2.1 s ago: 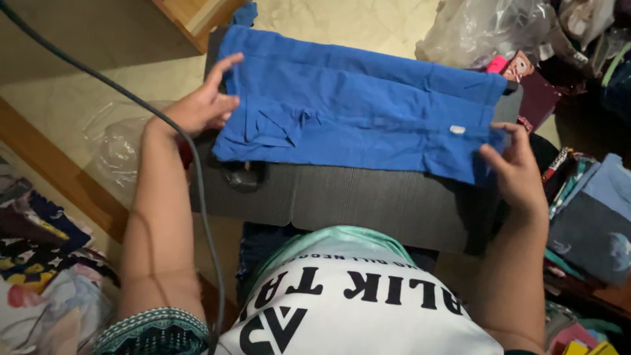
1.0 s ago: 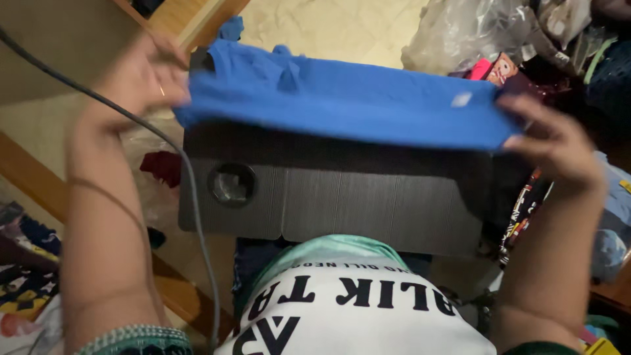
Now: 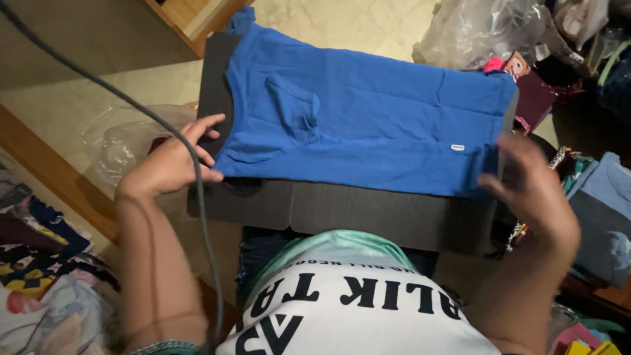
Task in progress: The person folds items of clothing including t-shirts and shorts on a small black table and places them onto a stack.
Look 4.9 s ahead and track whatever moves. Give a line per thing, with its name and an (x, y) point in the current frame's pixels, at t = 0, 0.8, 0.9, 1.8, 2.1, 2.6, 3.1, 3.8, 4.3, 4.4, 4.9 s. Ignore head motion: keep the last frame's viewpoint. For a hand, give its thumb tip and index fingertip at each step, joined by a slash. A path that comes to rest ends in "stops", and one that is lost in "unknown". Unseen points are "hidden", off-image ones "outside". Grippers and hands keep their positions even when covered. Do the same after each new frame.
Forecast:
blue Skechers t-shirt: (365, 118) (368, 112) (368, 112) (374, 112) (372, 113) (357, 116) (360, 114) (358, 120) (363, 132) stops
left hand: (219, 172)/(222, 115) (266, 90)/(253, 87) (262, 88)/(252, 88) (264, 101)/(260, 75) (262, 105)/(239, 44) (238, 124)/(229, 75) (237, 108)/(235, 99) (255, 26)/(240, 20) (260, 23)/(254, 29) (260, 22)/(254, 29) (277, 34)/(260, 29)
right hand: (475, 178)/(487, 133) (300, 112)/(304, 94) (299, 112)/(303, 99) (308, 103)/(324, 86) (308, 100)/(317, 73) (296, 151)/(286, 141) (317, 145)/(297, 141) (477, 70)/(491, 67) (486, 70)/(493, 76) (495, 64)/(495, 68) (477, 74)/(479, 74)

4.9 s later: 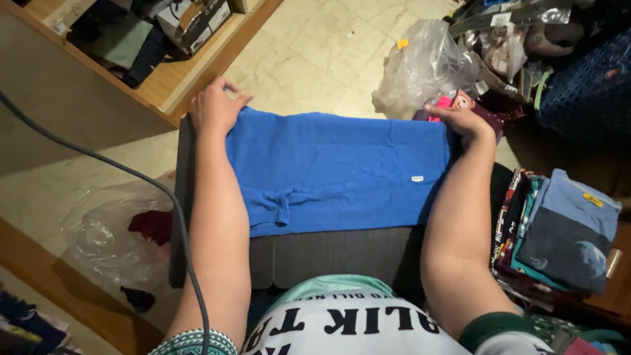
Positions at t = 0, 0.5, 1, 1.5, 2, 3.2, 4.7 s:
blue Skechers t-shirt: (337, 174) (340, 168) (335, 147) (330, 171) (324, 176) (329, 176) (325, 170)
left hand: (249, 96)/(234, 93) (261, 105)/(253, 99) (219, 89)/(214, 59) (209, 199)/(219, 183) (216, 130)/(191, 111) (233, 162)/(244, 168) (313, 181)/(300, 143)
right hand: (430, 109)/(434, 108) (427, 109)/(427, 103) (477, 112)/(474, 98) (477, 173)/(461, 161) (431, 132)/(440, 127) (269, 212)/(265, 208) (423, 152)/(453, 138)

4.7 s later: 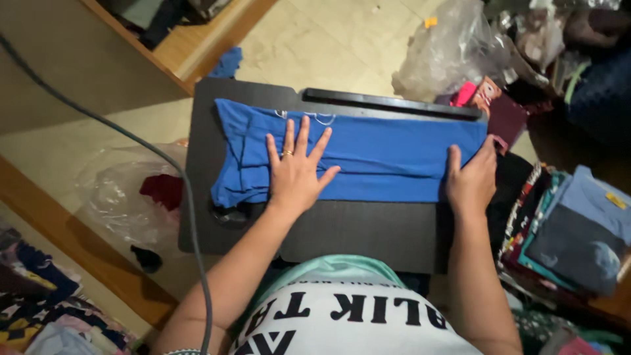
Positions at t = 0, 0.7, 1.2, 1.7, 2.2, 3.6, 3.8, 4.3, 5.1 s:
blue Skechers t-shirt: (350, 158) (439, 171) (360, 164) (349, 161) (353, 162) (477, 197) (507, 226) outside (605, 236)
left hand: (338, 168)/(329, 128) (413, 177)/(405, 133) (331, 163)/(344, 137) (398, 185)/(405, 144) (330, 153)/(319, 116) (466, 212)/(485, 203) (512, 259)/(531, 247) (533, 276)/(544, 262) (515, 231)/(528, 218)
right hand: (453, 148)/(488, 136) (574, 176)/(577, 154) (408, 160)/(411, 134) (350, 188)/(397, 140) (365, 185)/(408, 141) (443, 289)/(441, 247) (564, 290)/(541, 256) outside outside

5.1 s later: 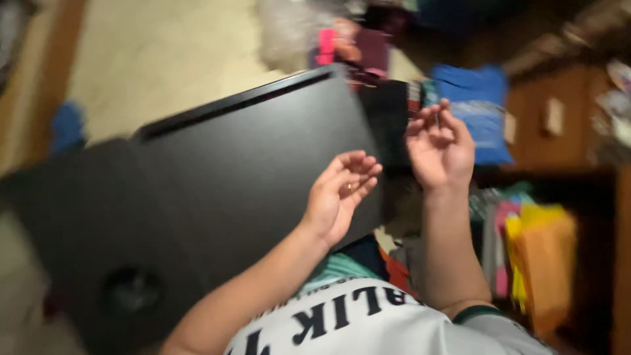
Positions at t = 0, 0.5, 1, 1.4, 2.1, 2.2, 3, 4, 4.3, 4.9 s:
maroon t-shirt: outside outside outside outside outside outside (135, 248) (133, 233) (149, 227) (181, 207)
left hand: (355, 175)/(361, 157) (6, 311)/(13, 287) (8, 339)/(17, 332) outside outside outside (156, 226)/(191, 198) (113, 224)/(135, 208) (134, 222)/(162, 198) outside/(40, 223)
right hand: (448, 119)/(446, 113) (92, 247)/(71, 244) outside outside (15, 334)/(17, 345) (40, 280)/(24, 309) (151, 225)/(135, 209) (242, 148)/(240, 120) (156, 243)/(154, 182) (335, 101)/(321, 81)

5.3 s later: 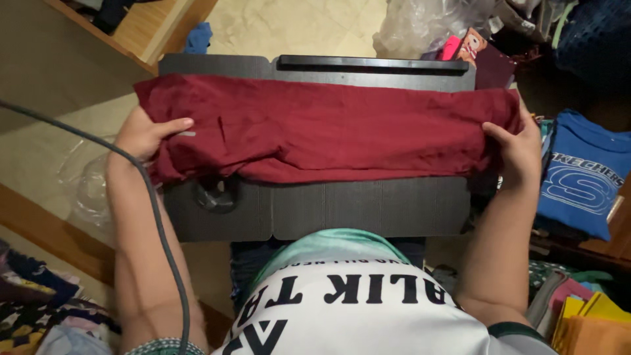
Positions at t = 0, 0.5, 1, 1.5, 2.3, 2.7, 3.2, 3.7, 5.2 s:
maroon t-shirt: (335, 131) (321, 130) (321, 128) (389, 123) (331, 149) (336, 140) (333, 143) (324, 144) (601, 232)
left hand: (188, 125)/(183, 101) (345, 148)/(350, 109) (353, 146)/(343, 96) (351, 149)/(355, 106) (287, 111)/(354, 109) (272, 84)/(312, 76) (280, 140)/(292, 85) (380, 175)/(383, 137) (575, 257)/(592, 228)
right hand: (483, 129)/(499, 100) (354, 141)/(356, 104) (487, 124)/(461, 128) (552, 147)/(541, 123) (411, 168)/(470, 70) (373, 175)/(389, 135) (346, 182)/(370, 137) (360, 176)/(375, 136) outside

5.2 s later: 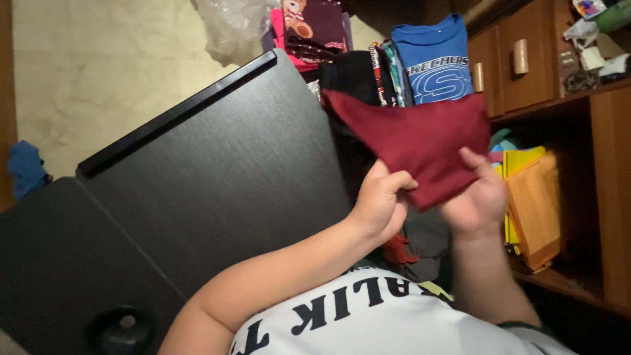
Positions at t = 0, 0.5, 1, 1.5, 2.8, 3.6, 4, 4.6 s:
maroon t-shirt: (419, 143) (556, 29) (451, 76) (429, 75) stops
rose-gold satin shorts: hidden hidden hidden hidden (96, 329) outside (81, 313) (197, 200)
left hand: (410, 179)/(411, 145) (401, 179)/(406, 141) (400, 182)/(405, 148) (335, 177)/(336, 141) (113, 304)/(101, 314) outside (177, 322)/(184, 279) (111, 214)/(46, 214)
right hand: (466, 149)/(450, 121) (582, 40)/(589, 11) (470, 119)/(466, 106) (465, 87)/(486, 70) (47, 326)/(42, 326) (43, 331)/(36, 332) (75, 314)/(28, 313) (227, 135)/(209, 99)

